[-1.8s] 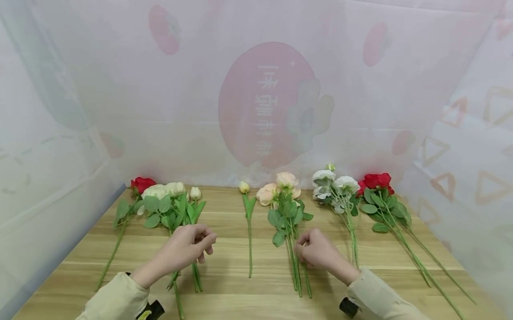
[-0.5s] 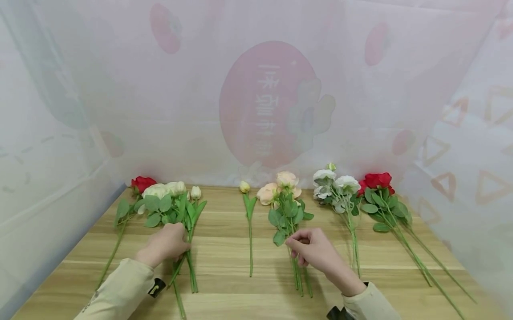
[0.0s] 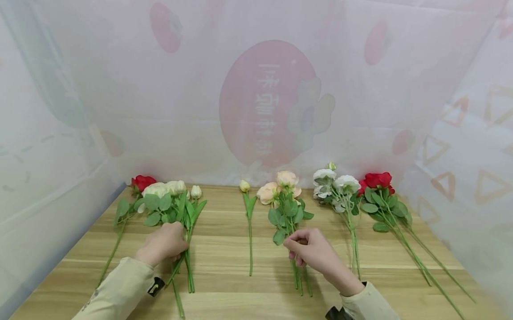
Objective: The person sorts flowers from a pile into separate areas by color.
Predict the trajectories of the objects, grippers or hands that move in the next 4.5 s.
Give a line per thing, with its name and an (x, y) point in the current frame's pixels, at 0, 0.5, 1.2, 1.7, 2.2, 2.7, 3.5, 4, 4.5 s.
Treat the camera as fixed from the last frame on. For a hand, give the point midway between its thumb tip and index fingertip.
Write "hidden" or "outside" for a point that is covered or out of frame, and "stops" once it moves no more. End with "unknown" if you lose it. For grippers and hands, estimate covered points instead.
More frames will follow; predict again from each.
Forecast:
white tulip: (183, 213) (183, 216) (220, 193) (239, 208) (243, 212) (246, 213) (245, 215) (244, 216) (245, 220)
left hand: (175, 246) (170, 240) (214, 227) (231, 242) (220, 240) (210, 244) (210, 251) stops
right hand: (277, 243) (276, 245) (249, 240) (229, 225) (233, 224) (242, 222) stops

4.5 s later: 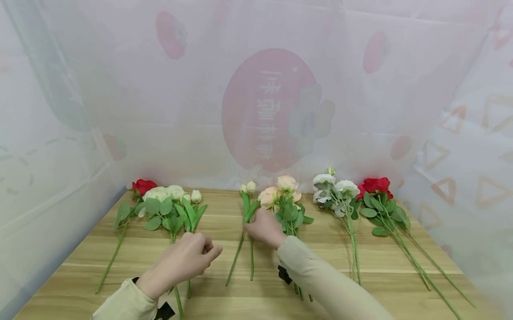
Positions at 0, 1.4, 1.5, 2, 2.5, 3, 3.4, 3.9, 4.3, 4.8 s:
long-stemmed white rose: (169, 223) (169, 223) (174, 221) (168, 220) (165, 213) (165, 206) (194, 204) (224, 219) (227, 223) (224, 228)
left hand: (209, 256) (167, 244) (166, 246) (158, 244) (157, 231) (156, 218) (188, 213) (219, 227) (222, 228) (197, 218)
right hand: (243, 228) (274, 253) (274, 253) (275, 253) (274, 253) (274, 253) (269, 255) (238, 263) (217, 263) (212, 254)

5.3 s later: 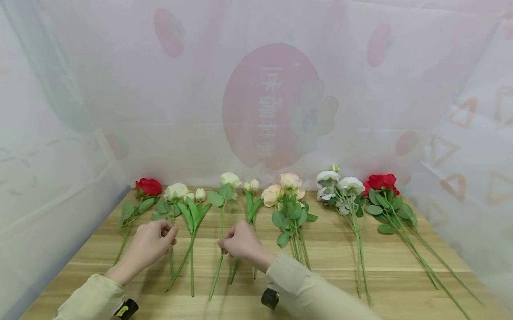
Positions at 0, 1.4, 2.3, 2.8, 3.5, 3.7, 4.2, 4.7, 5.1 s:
white tulip: (196, 228) (196, 228) (194, 230) (195, 229) (202, 216) (221, 218) (255, 220) (264, 225) (263, 226)
left hand: (172, 231) (180, 245) (182, 248) (179, 244) (197, 229) (215, 235) (248, 245) (255, 254) (245, 259)
right hand: (214, 246) (215, 243) (257, 248) (260, 252) (254, 256) (252, 255) (256, 238) (254, 241) (251, 238)

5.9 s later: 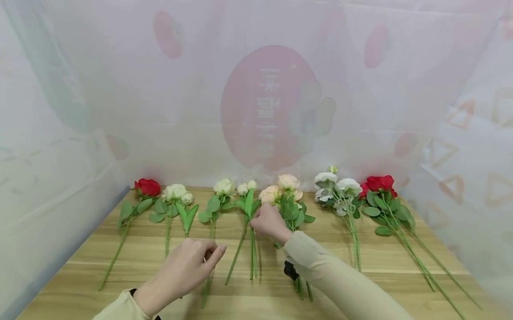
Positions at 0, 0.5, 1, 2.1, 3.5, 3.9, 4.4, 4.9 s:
short-stemmed white rose: (169, 224) (169, 224) (169, 224) (169, 224) (168, 223) (166, 220) (163, 208) (188, 193)
left hand: (215, 256) (208, 255) (199, 251) (165, 231) (158, 243) (154, 239) (152, 225) (184, 217)
right hand: (253, 225) (250, 229) (251, 229) (269, 235) (267, 238) (267, 239) (267, 240) (260, 239)

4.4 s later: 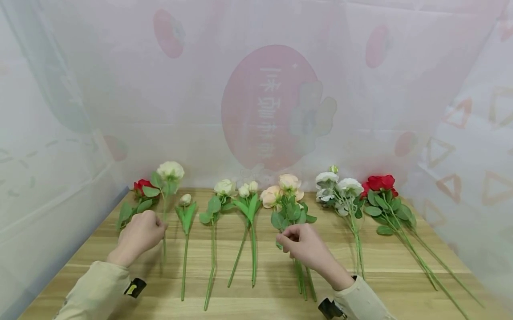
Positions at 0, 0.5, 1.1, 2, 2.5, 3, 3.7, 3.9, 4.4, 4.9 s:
short-stemmed white rose: (165, 209) (191, 194) (220, 201) (218, 213) (212, 223) stops
left hand: (153, 226) (186, 218) (213, 235) (196, 242) (174, 251) (171, 255) (172, 253) (173, 253) stops
right hand: (270, 241) (263, 240) (218, 220) (212, 225) (212, 233) (222, 230) (265, 237) stops

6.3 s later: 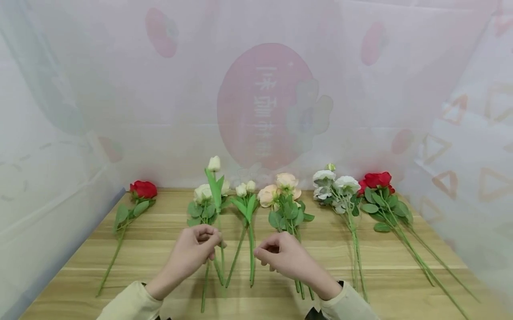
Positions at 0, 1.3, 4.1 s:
white tulip: (218, 213) (251, 220) (236, 224)
left hand: (215, 237) (216, 237) (111, 254)
right hand: (247, 255) (245, 239) (282, 256)

